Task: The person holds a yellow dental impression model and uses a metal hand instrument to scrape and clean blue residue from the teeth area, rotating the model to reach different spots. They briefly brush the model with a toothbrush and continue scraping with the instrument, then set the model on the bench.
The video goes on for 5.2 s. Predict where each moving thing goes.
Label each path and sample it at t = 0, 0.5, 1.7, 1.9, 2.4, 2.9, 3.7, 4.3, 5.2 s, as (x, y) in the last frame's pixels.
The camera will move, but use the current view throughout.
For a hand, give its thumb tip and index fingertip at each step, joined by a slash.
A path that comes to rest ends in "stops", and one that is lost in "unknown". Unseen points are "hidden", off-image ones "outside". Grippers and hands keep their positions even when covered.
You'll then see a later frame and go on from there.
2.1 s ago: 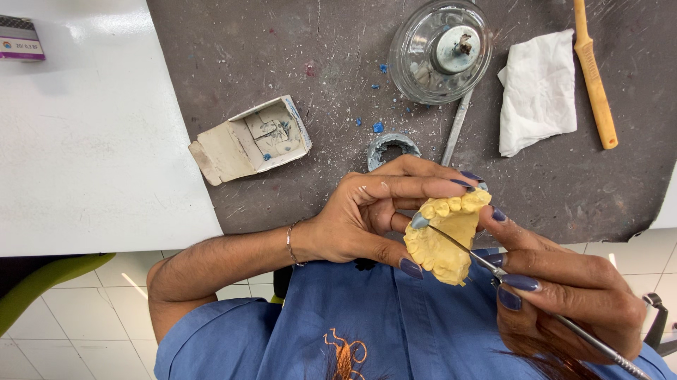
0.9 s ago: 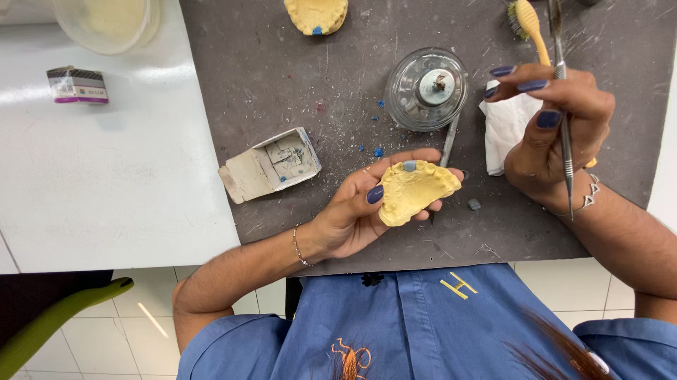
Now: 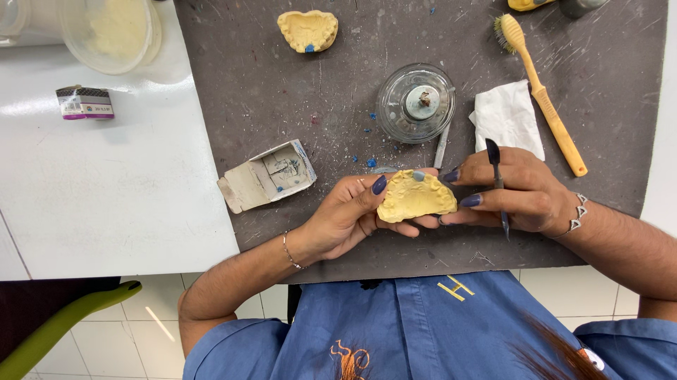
metal wax carving instrument: (499, 188) (494, 194) (474, 200) (471, 195) (479, 200) (478, 199) (472, 199) (472, 206) (479, 205)
yellow dental model with bright blue tooth: (308, 31) (308, 31) (308, 31) (308, 31) (308, 31) (308, 31) (288, 50) (276, 63) (280, 63)
left hand: (381, 184)/(427, 176) (382, 169)/(429, 175) (396, 205)/(405, 162) (395, 199)/(400, 158) (398, 214)/(407, 165) (349, 135)/(337, 92) (282, 47)/(256, 15) (284, 82)/(277, 35) (270, 86)/(284, 49)
right hand: (450, 219)/(477, 200) (445, 222)/(480, 209) (443, 218)/(462, 206) (443, 207)/(461, 197) (452, 214)/(463, 206) (448, 204)/(470, 202) (447, 210)/(469, 208) (450, 224)/(462, 210) (455, 212)/(475, 209)

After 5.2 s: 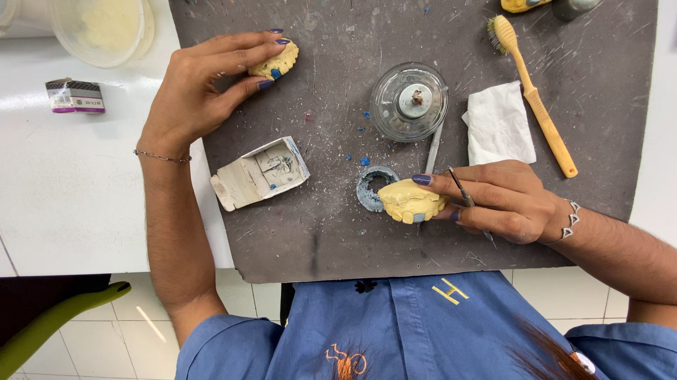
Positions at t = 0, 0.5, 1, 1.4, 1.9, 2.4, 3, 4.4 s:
yellow dental model with gray-blue tooth: (413, 201) (412, 202) (411, 203) (412, 202) (412, 201) (416, 201) (419, 202) (391, 261)
metal wax carving instrument: (472, 206) (471, 208) (470, 209) (470, 208) (469, 208) (478, 204) (489, 206) (454, 244)
yellow dental model with bright blue tooth: (275, 60) (261, 33) (255, 27) stops
left hand: (266, 84)/(280, 47) (251, 45)/(249, 0) (246, 43)/(235, 18) (248, 48)/(234, 21) (244, 44)/(216, 4) (412, 225)/(392, 181) (396, 225)/(399, 194) (400, 206)/(426, 206)
right hand: (448, 212)/(468, 210) (450, 220)/(467, 211) (448, 220)/(463, 210) (450, 217)/(461, 208) (447, 216)/(462, 208) (443, 210)/(465, 205) (450, 208)/(487, 215) (433, 259)/(455, 252)

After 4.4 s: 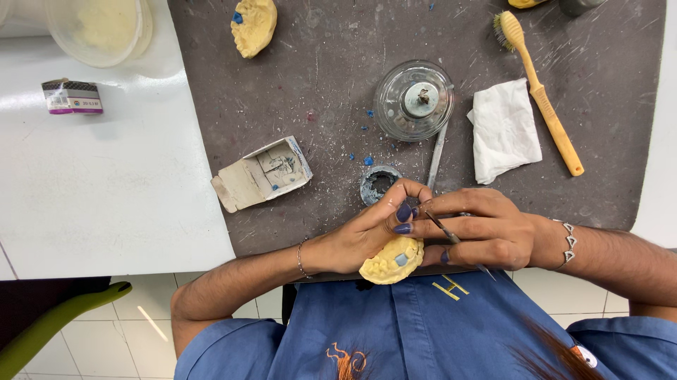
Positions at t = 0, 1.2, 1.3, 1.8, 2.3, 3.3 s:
yellow dental model with gray-blue tooth: (394, 260) (416, 213) (417, 214) (424, 211) (429, 209) (434, 207)
metal wax carving instrument: (457, 242) (497, 208) (501, 210) (519, 219) (523, 221) (518, 214)
left hand: (403, 205)/(429, 204) (408, 242)/(407, 203) (409, 242)/(408, 203) (410, 235)/(400, 197) (407, 227)/(403, 191) (409, 230)/(403, 210)
right hand: (436, 257)/(458, 250) (446, 234)/(488, 222) (448, 238)/(491, 228) (468, 238)/(500, 230) (521, 240)/(454, 207) (453, 231)/(495, 231)

